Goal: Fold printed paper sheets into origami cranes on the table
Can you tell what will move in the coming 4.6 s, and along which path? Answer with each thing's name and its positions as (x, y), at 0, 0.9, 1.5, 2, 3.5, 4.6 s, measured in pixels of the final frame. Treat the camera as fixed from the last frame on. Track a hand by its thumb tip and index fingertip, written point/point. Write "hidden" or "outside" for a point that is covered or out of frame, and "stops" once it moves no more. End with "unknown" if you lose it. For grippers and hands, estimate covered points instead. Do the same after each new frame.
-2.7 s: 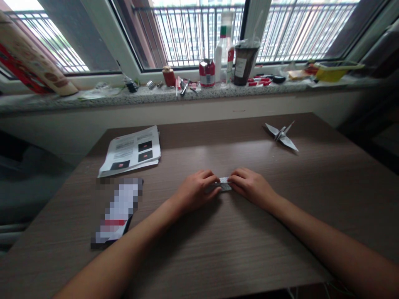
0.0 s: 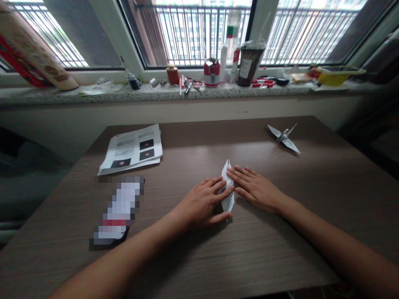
left hand: (233, 217)/(235, 190) (233, 218)/(235, 191) (232, 216)/(235, 189) (228, 203)/(231, 184) (224, 227)/(237, 211) (218, 193)/(226, 187)
right hand: (236, 191)/(227, 173) (230, 191)/(221, 171) (228, 174)/(221, 158) (230, 179)/(220, 164) (230, 180)/(220, 165) (238, 192)/(225, 186)

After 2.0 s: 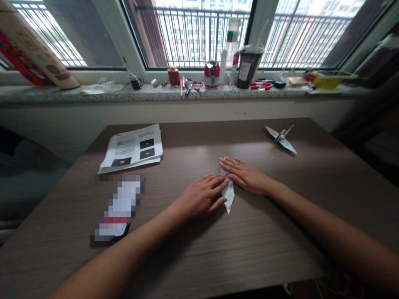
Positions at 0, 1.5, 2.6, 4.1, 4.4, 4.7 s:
left hand: (227, 201)/(231, 183) (224, 224)/(236, 208) (218, 192)/(226, 185) (220, 190)/(223, 188) stops
right hand: (229, 178)/(220, 164) (229, 179)/(220, 164) (237, 190)/(225, 185) (234, 190)/(228, 190) (234, 188)/(229, 189) (232, 187)/(230, 189)

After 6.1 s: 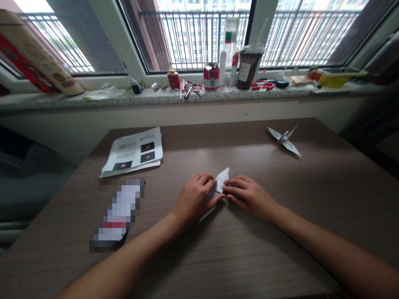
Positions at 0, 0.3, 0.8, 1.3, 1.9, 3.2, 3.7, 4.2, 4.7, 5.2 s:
left hand: (221, 195)/(218, 186) (217, 194)/(219, 184) (215, 195)/(218, 190) (215, 201)/(221, 189) (215, 202)/(222, 189) (216, 205)/(222, 190) (216, 204)/(223, 189) (217, 205)/(222, 190) (215, 199)/(219, 189) (213, 191)/(215, 189)
right hand: (229, 197)/(222, 190) (230, 198)/(221, 189) (230, 199)/(224, 176) (231, 198)/(225, 174) (223, 208)/(216, 181) (225, 192)/(223, 169) (220, 200)/(215, 176) (226, 189)/(224, 168) (231, 191)/(223, 181) (229, 192)/(224, 184)

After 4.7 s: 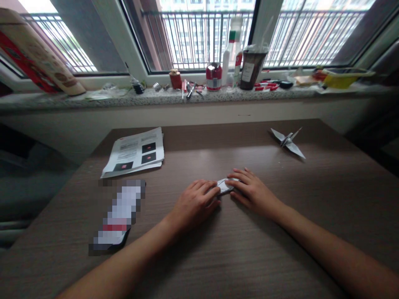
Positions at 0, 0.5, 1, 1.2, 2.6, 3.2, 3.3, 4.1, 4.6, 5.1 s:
partly folded printed paper: (223, 186) (223, 187) (224, 188) (224, 189) (222, 194) (224, 194) (224, 194) (222, 185) (221, 183) (221, 182)
left hand: (217, 202)/(221, 192) (215, 194)/(218, 191) (211, 191)/(217, 186) (211, 191)/(217, 189) (215, 196)/(221, 191) (216, 197)/(221, 193) (216, 197)/(221, 193) (216, 195)/(219, 194) (217, 193)/(219, 193) (216, 190)/(214, 191)
right hand: (233, 194)/(226, 183) (232, 195)/(226, 187) (235, 185)/(230, 184) (234, 185)/(229, 183) (232, 193)/(223, 188) (231, 193)/(226, 193) (231, 193)/(226, 192) (231, 194)/(227, 195) (231, 193)/(229, 193) (228, 192)/(229, 190)

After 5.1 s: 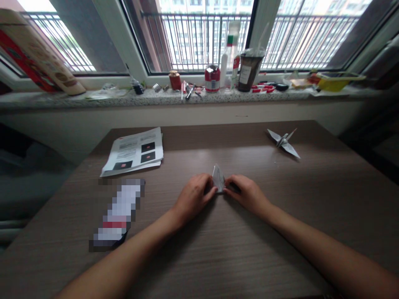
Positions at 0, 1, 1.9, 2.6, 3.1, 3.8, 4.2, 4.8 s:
left hand: (214, 188)/(212, 189) (212, 192)/(216, 183) (213, 191)/(217, 183) (213, 204)/(220, 191) (213, 207)/(221, 190) (213, 208)/(221, 191) (212, 207)/(221, 191) (212, 203)/(220, 190)
right hand: (226, 190)/(226, 188) (227, 190)/(219, 185) (227, 185)/(224, 181) (226, 202)/(220, 177) (219, 207)/(215, 177) (222, 200)/(219, 175) (224, 198)/(225, 171) (228, 194)/(220, 180)

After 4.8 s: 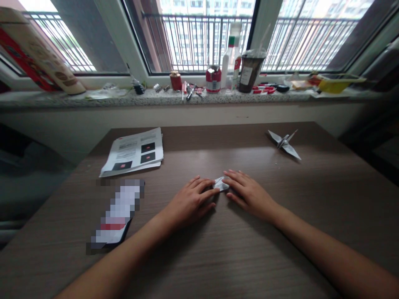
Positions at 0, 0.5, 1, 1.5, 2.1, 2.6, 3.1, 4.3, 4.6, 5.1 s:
partly folded printed paper: (220, 184) (219, 186) (219, 187) (218, 187) (219, 192) (220, 192) (219, 193) (220, 191) (219, 189) (222, 188)
left hand: (213, 204)/(221, 191) (211, 199)/(217, 191) (211, 196)/(215, 191) (211, 193)/(212, 191) (210, 190)/(213, 190) (211, 190)/(215, 189) (212, 191)/(211, 193) (211, 191)/(214, 191) (211, 192)/(213, 192) (214, 205)/(220, 194)
right hand: (228, 195)/(221, 181) (233, 195)/(222, 190) (231, 193)/(224, 191) (229, 192)/(225, 190) (227, 188)/(225, 185) (226, 188)/(226, 189) (226, 190)/(226, 191) (229, 192)/(226, 189) (229, 190)/(225, 191) (231, 194)/(225, 185)

